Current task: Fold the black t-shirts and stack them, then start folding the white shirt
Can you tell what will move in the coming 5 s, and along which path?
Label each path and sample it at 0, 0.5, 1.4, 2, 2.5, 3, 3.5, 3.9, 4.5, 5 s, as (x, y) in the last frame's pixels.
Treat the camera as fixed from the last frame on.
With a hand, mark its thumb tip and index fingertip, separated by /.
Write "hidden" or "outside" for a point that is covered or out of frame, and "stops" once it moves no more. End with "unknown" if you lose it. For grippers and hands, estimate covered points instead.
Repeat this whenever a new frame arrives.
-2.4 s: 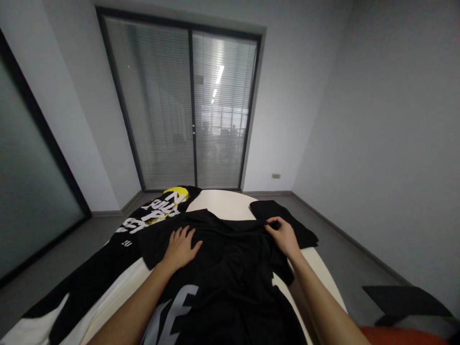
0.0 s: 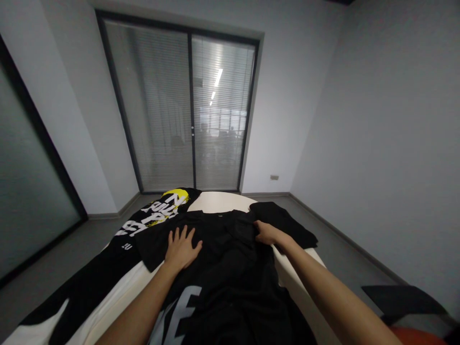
left hand: (200, 241)/(193, 229) (200, 242)/(195, 229) (196, 239)/(190, 229) (157, 222)/(154, 219) (185, 231)/(185, 221) (171, 239)/(171, 235) (170, 242)/(167, 238) (163, 236)/(169, 234) (171, 256)/(178, 242) (162, 244)/(165, 247)
right hand: (260, 238)/(253, 225) (277, 248)/(267, 237) (236, 240)/(242, 226) unknown

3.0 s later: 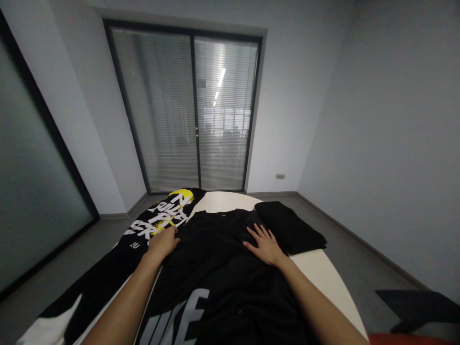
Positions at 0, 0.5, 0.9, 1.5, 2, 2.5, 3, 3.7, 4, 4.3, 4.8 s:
black Nike t-shirt: (226, 282) (225, 282) (225, 279) (224, 278) (225, 277) (224, 279) (224, 279) (225, 279) (226, 272) (225, 263) (225, 262)
left hand: (177, 239)/(177, 235) (176, 242)/(173, 238) (169, 236)/(175, 233) (177, 255)/(184, 241) (168, 243)/(171, 247) (180, 249)/(180, 240) (180, 245)/(181, 236) (179, 242)/(177, 231) (199, 253)/(194, 241) (198, 244)/(195, 233) (200, 257)/(193, 242)
right hand: (244, 243)/(248, 228) (229, 228)/(234, 224) (196, 228)/(199, 228) (202, 224)/(194, 219) (198, 225)/(194, 215) (196, 225)/(194, 213) (190, 228)/(191, 225) (220, 230)/(229, 224) (227, 232)/(235, 223) (226, 224)/(233, 216) (234, 240)/(242, 230)

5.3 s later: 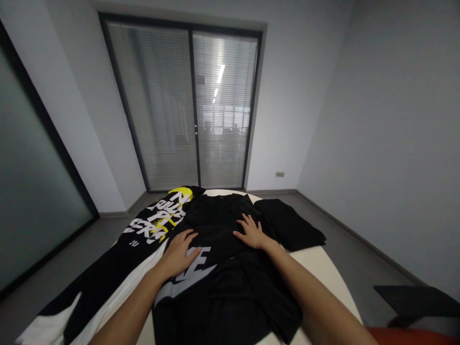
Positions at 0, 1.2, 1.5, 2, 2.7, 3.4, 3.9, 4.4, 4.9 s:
black Nike t-shirt: (225, 253) (226, 251) (226, 252) (225, 251) (225, 244) (227, 239) (227, 239) (221, 232) (224, 232)
left hand: (199, 248)/(198, 235) (209, 268)/(214, 258) (207, 260)/(208, 253) (206, 263)/(206, 254) (200, 303)/(203, 281) (191, 253)/(192, 245) (189, 270)/(190, 262) unknown
right hand: (234, 233)/(237, 223) (255, 249)/(251, 249) (256, 256)/(250, 258) (265, 298)/(260, 285) (272, 229)/(271, 228) (273, 230)/(271, 229) (273, 229)/(272, 228) (284, 215)/(282, 213) (298, 221)/(295, 218)

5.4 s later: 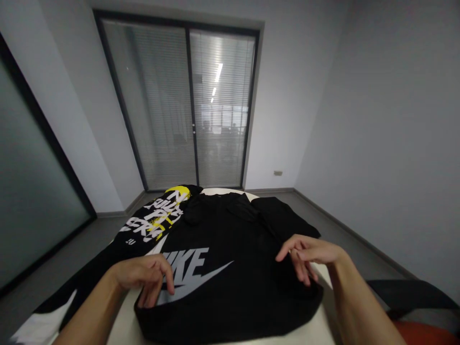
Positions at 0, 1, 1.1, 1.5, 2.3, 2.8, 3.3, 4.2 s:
black Nike t-shirt: (226, 259) (221, 259) (221, 260) (221, 260) (221, 264) (224, 263) (227, 272) (222, 270)
left hand: (161, 275)/(170, 295) (191, 290)/(201, 252) (192, 284)/(200, 253) (191, 275)/(198, 249) (190, 265)/(193, 250) (191, 260)/(193, 242) (190, 252)/(192, 245) (188, 250)/(189, 238)
right hand: (298, 255)/(277, 261) outside/(232, 329) outside outside/(184, 310) outside (208, 324)/(196, 300) outside/(199, 344) (235, 227)/(243, 218)

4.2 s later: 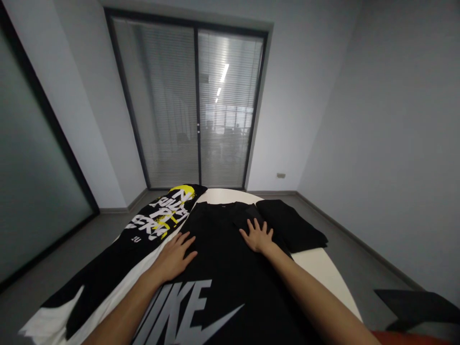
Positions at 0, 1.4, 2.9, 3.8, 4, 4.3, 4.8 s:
black Nike t-shirt: (228, 273) (222, 268) (232, 271) (241, 271) (238, 266) (234, 258) (231, 259)
left hand: (194, 251)/(195, 239) (194, 246)/(194, 234) (193, 236)/(191, 228) (210, 263)/(212, 251) (207, 260)/(207, 242) (198, 261)/(199, 244) (187, 256)/(185, 251)
right hand: (241, 229)/(249, 221) (191, 214)/(193, 208) (201, 231)/(197, 227) (208, 228)/(205, 222) (208, 223)/(206, 217) (207, 215)/(207, 211) (201, 244)/(200, 246)

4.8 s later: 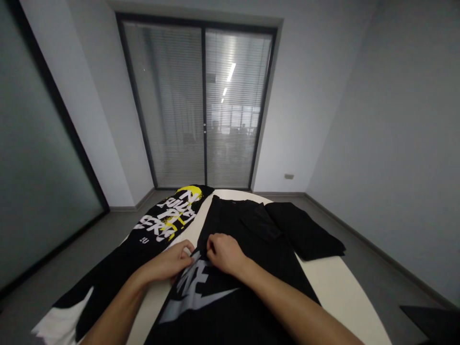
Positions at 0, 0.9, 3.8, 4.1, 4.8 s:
black Nike t-shirt: (242, 267) (246, 273) (248, 274) (246, 277) (242, 280)
left hand: (196, 262)/(193, 256) (211, 296)/(208, 288) (221, 267)/(225, 251) (218, 262)/(221, 245) (220, 276)/(227, 252)
right hand: (210, 250)/(209, 251) (217, 259)/(209, 252) outside outside (258, 236)/(260, 227)

